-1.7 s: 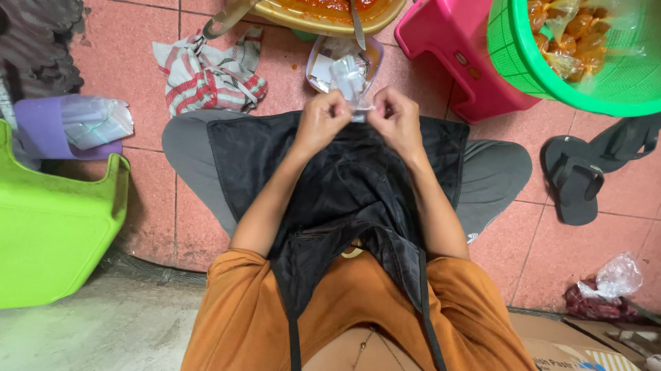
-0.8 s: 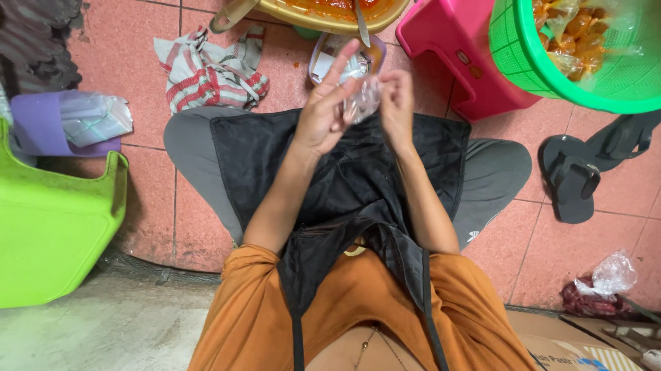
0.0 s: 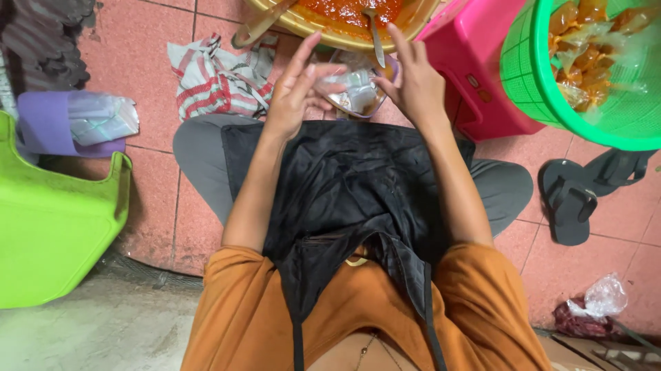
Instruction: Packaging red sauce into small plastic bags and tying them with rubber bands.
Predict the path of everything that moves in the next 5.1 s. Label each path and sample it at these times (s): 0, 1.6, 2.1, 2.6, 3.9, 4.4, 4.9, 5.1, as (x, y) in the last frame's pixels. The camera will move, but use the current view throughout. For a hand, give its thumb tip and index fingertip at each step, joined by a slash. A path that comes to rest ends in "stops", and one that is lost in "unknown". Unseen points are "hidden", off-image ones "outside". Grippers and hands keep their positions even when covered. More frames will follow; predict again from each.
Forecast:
small clear plastic sauce bag: (336, 78) outside outside outside outside outside outside outside
small metal spoon: (376, 39) hidden hidden hidden outside outside outside outside
left hand: (311, 67)/(314, 35) outside outside outside outside outside outside outside

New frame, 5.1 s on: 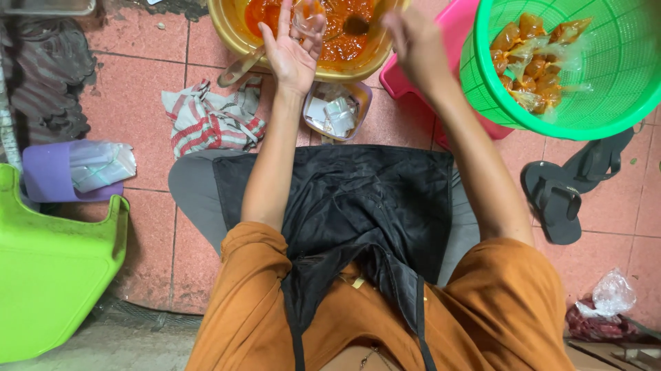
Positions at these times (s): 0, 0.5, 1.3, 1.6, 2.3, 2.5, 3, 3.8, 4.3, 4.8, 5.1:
small clear plastic sauce bag: (308, 21) (351, 40) (331, 57) (344, 44) (356, 106) (355, 75) (356, 121) (353, 115) (361, 74) (360, 108) (353, 114)
small metal spoon: (370, 18) hidden hidden hidden hidden hidden (354, 68) stops
left hand: (259, 22)/outside (321, 40)/(328, 24) (350, 48)/(333, 22) (349, 44)/(350, 45) (379, 105)/(382, 95) (365, 64)/(353, 93) (353, 134)/(344, 140) (352, 119)/(357, 111) (341, 87)/(348, 77) (359, 106)/(361, 104) (352, 93)/(354, 95)
right hand: (388, 24)/(391, 21) (357, 26)/(353, 22) unknown

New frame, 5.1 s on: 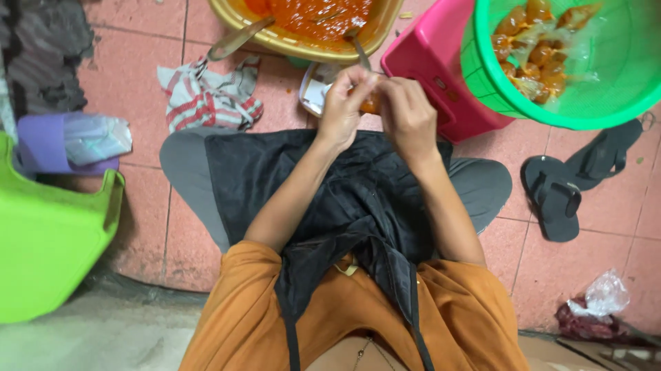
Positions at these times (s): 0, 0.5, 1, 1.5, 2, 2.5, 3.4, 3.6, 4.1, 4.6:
small clear plastic sauce bag: hidden hidden hidden hidden hidden (349, 94) (349, 110) (352, 128) (354, 112) (349, 107)
white cloth with red stripes: (210, 97) (210, 97) (232, 89) (237, 102) (218, 85) stops
left hand: (368, 79)/(369, 81) (275, 91)/(284, 84) (209, 106)/(207, 98) (241, 108)/(234, 106) (294, 113)/(291, 93) (341, 100)/(341, 87) (341, 102)/(333, 105) (351, 114)/(348, 123) (342, 105)/(339, 98) (330, 97)/(329, 73)
right hand: (381, 94)/(380, 85) (415, 69)/(410, 56) (242, 110)/(232, 99) (243, 120)/(240, 103) (353, 95)/(354, 93) (349, 99)/(358, 88) (361, 114)/(383, 94) (347, 129)/(360, 129) (364, 112)/(368, 99) (379, 102)/(380, 98)

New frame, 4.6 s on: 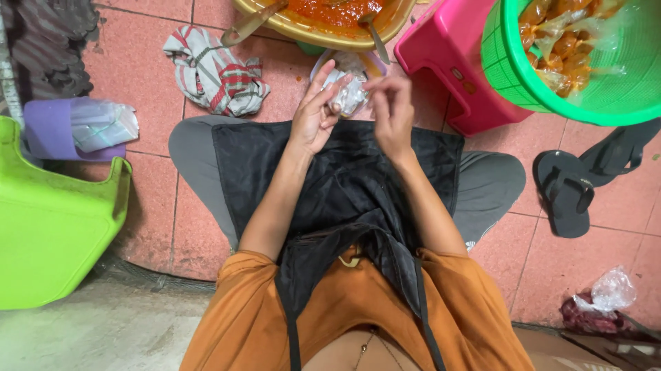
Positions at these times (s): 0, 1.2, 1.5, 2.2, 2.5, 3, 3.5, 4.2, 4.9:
small clear plastic sauce bag: (348, 95) (255, 90) (255, 98) (247, 81) (251, 80) (284, 76) (284, 79) (286, 29) (309, 5)
small metal spoon: (376, 40) hidden hidden outside stops
long-handled metal ladle: (256, 22) (256, 22) (256, 22) outside outside outside outside (398, 3) outside
left hand: (328, 84)/(328, 59) (233, 88)/(233, 65) (237, 98)/(238, 78) (227, 84)/(228, 64) (234, 83)/(234, 63) (265, 76)/(267, 54) (266, 78)/(268, 57) (245, 25)/(269, 6) (266, 5)/outside

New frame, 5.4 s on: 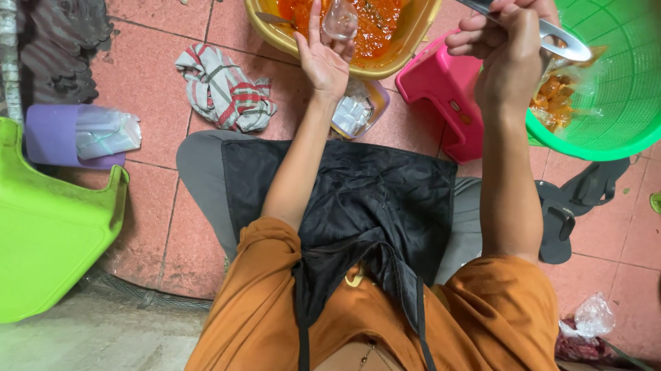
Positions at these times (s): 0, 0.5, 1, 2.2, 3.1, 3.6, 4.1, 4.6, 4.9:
small clear plastic sauce bag: (340, 22) (349, 17) (354, 14) (343, 32) (356, 80) (344, 77) (360, 91) (380, 122) (382, 93)
long-handled metal ladle: (485, 7) (455, 9) (455, 8) (374, 69) stops
left hand: (293, 31)/(315, 1) (301, 23)/outside (306, 21)/outside (296, 34)/(321, 4) (337, 65)/(330, 61) (359, 75)/(355, 62) (367, 95)/(367, 79) (402, 128)/(416, 126) (378, 113)/(382, 102)
right hand: (514, 8)/(503, 6) (494, 19)/(479, 15) (490, 23)/(477, 17) (371, 47)/(356, 51) (371, 63)/(377, 59) (404, 44)/(410, 51) (372, 74)/(379, 49) (379, 81)/(397, 78) (382, 133)/(344, 105)

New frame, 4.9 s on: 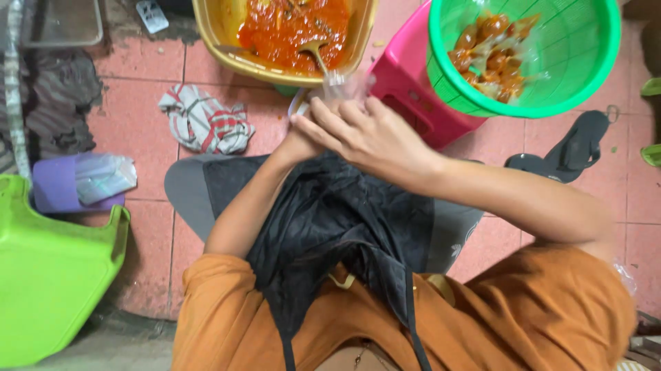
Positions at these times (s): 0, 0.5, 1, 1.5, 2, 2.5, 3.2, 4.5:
small clear plastic sauce bag: (341, 98) (337, 132) (344, 155) (342, 111) (342, 105) (359, 134) hidden hidden
left hand: (348, 118)/(350, 108) (341, 145)/(340, 145) (343, 152)/(352, 147) (334, 108)/(339, 96) (341, 115)/(338, 108) (362, 112)/(364, 105) (265, 145)/(265, 141) (292, 133)/(291, 122)
right hand: (341, 133)/(297, 113) (375, 145)/(381, 143) (356, 138)/(353, 138) (339, 122)/(344, 106) (348, 108)/(364, 97) (373, 123)/(372, 116) (323, 169)/(323, 168) (312, 143)/(321, 139)

